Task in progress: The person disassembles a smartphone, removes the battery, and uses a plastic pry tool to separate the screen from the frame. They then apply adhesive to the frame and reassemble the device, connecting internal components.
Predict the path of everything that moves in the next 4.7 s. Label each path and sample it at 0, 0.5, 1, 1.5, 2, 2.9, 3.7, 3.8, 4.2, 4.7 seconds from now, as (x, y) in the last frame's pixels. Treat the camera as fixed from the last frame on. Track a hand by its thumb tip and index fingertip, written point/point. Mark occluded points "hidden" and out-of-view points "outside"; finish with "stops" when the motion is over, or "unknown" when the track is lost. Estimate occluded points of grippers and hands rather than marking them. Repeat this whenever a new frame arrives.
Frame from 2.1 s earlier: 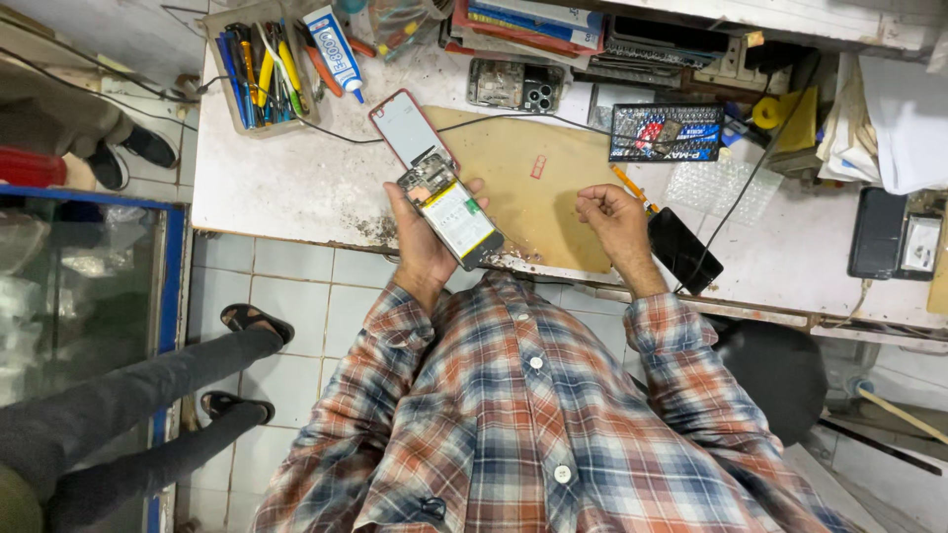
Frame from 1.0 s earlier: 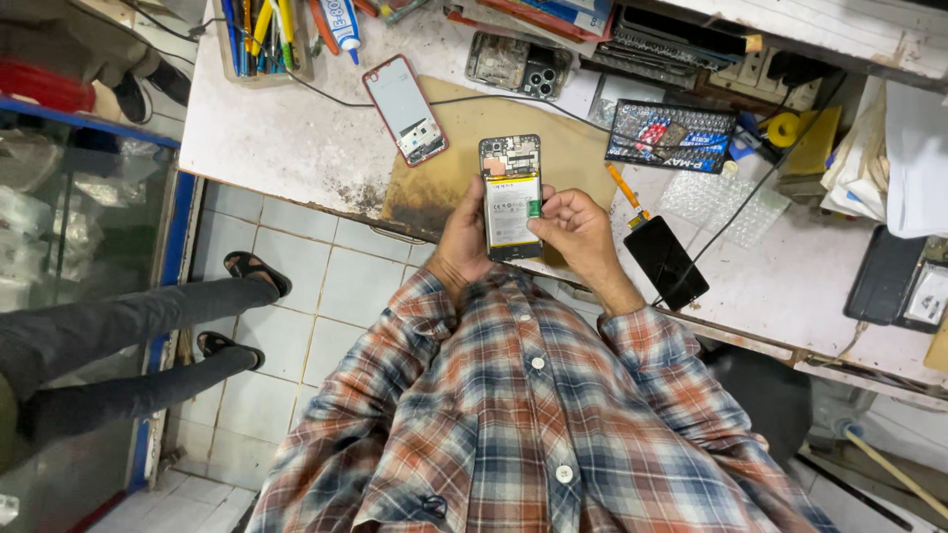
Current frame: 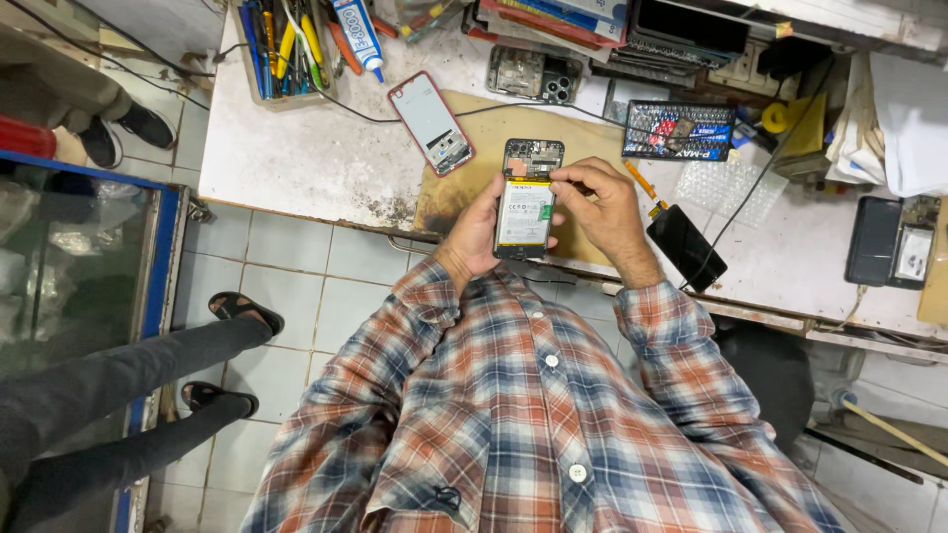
opened smartphone frame: (527, 198) (519, 183) (520, 181) (524, 185) (530, 187) (516, 177) (500, 173) (500, 173) (513, 171) (478, 184)
white and yellow phone battery: (526, 213) (521, 199) (518, 200) (522, 203) (531, 204) (600, 176) (584, 170) stops
left hand: (494, 173)/(545, 183) (481, 161)/(538, 155) (485, 164)/(544, 169) (488, 163)/(539, 169) (494, 159)/(552, 169) (471, 154)/(537, 155) (455, 149)/(523, 145) (457, 147)/(525, 144) (468, 154)/(534, 145) (497, 193)/(495, 171)
right hand: (555, 189)/(554, 176) (539, 206)/(553, 195) (528, 197)/(550, 201) (542, 197)/(553, 204) (555, 195)/(559, 207) (614, 180)/(631, 175) (588, 172)/(607, 156) (598, 164)/(611, 150) (534, 211)/(537, 186) (696, 206)/(697, 203)

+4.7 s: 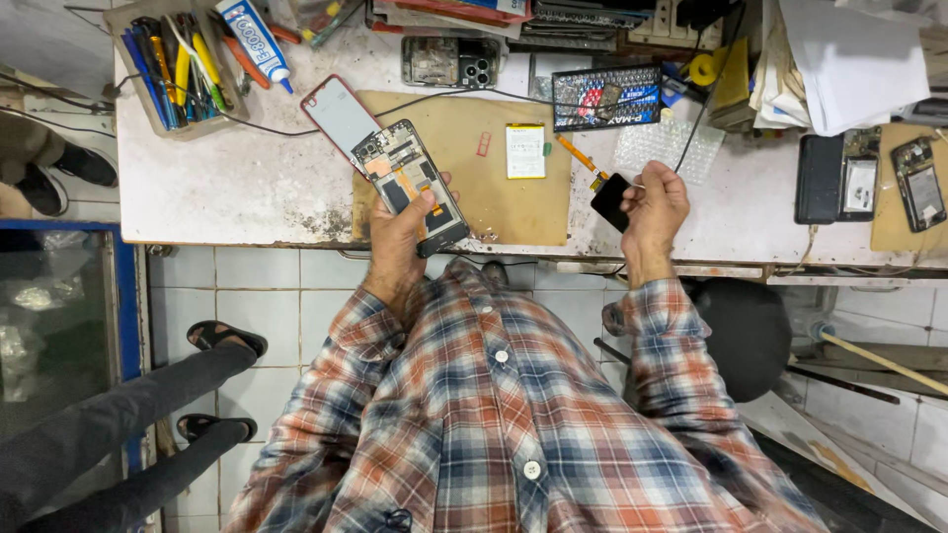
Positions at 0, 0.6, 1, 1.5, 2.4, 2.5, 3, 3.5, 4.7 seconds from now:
opened smartphone frame: (412, 187) (418, 188) (445, 189) (447, 183) (460, 209) (460, 210) (458, 208) (453, 206) (408, 199)
black phone screen with orange flex cable: (619, 206) (617, 210) (612, 226) (612, 226) (612, 226) (612, 226) (612, 226) (612, 226) (616, 207)
left hand: (432, 193)/(428, 170) (438, 199)/(437, 175) (445, 206)/(450, 185) (459, 203)/(458, 183) (474, 202)/(473, 192) (474, 203)/(473, 193) (469, 200)/(470, 188) (463, 192)/(466, 182) (414, 192)/(412, 177)
right hand: (638, 172)/(640, 168) (610, 220)/(631, 188) (483, 213)/(481, 194) (465, 212)/(475, 198) (477, 186)/(491, 166) (479, 185)/(492, 166) (476, 186)/(477, 172) (473, 187)/(470, 173) (603, 226)/(626, 185)

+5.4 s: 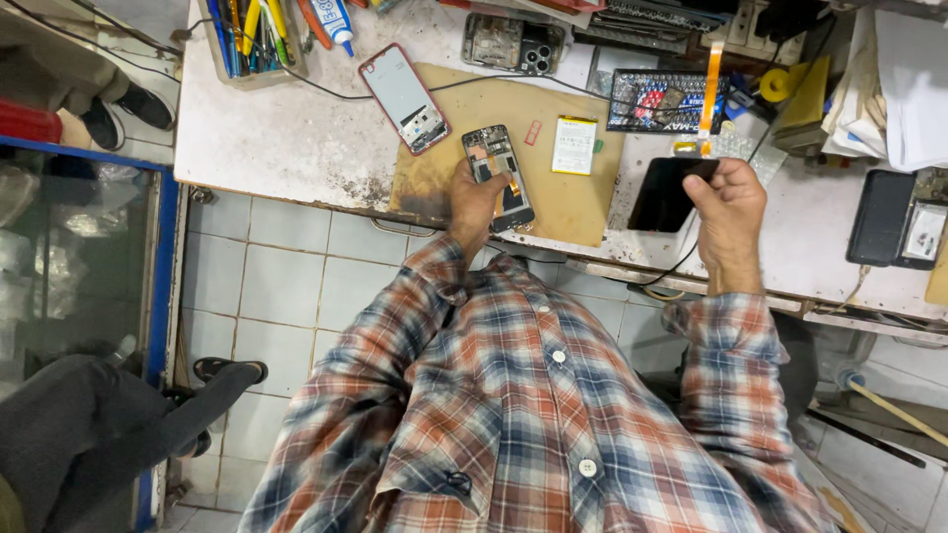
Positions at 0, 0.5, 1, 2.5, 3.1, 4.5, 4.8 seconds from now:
opened smartphone frame: (498, 178) (479, 164) (465, 157) stops
black phone screen with orange flex cable: (671, 194) (554, 191) (499, 211) (503, 227) stops
left hand: (507, 172)/(495, 156) (484, 190)/(457, 154) (486, 218)/(489, 195) (511, 228)/(514, 217) (518, 233)/(519, 228) stops
right hand: (688, 181)/(703, 167) (564, 170)/(566, 154) (509, 191)/(511, 177) (473, 139)/(472, 134) stops

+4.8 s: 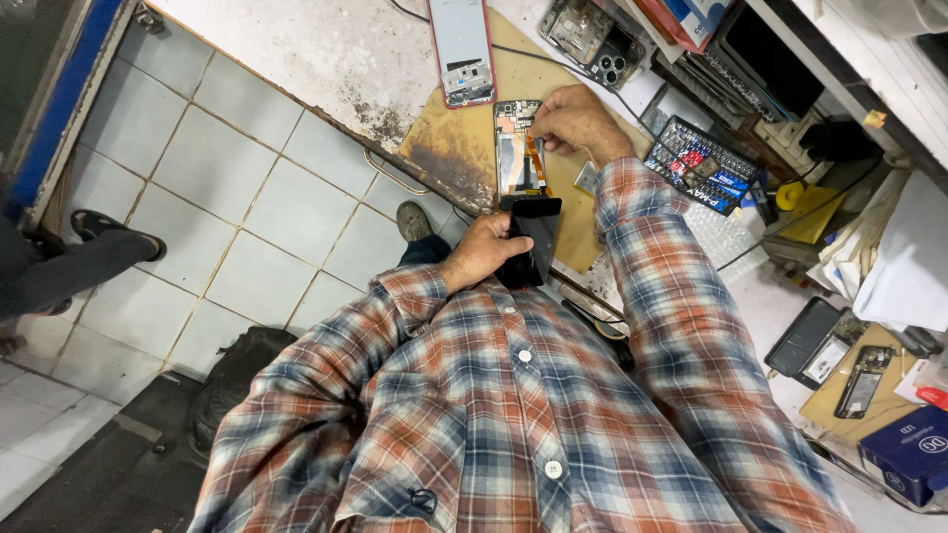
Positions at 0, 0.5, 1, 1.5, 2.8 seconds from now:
white and yellow phone battery: (588, 176) (588, 176) (588, 176) (588, 176) (626, 174)
black phone screen with orange flex cable: (532, 241) (533, 241) (534, 242) (530, 237) (512, 169)
left hand: (529, 243)/(530, 240) (531, 243)/(531, 241) (532, 242)/(533, 238) (528, 235)/(530, 232) (502, 158)/(507, 157)
right hand: (533, 131)/(538, 126) (536, 130)/(545, 127) (533, 133)/(546, 131) (549, 126)/(563, 124) (570, 182)/(634, 166)

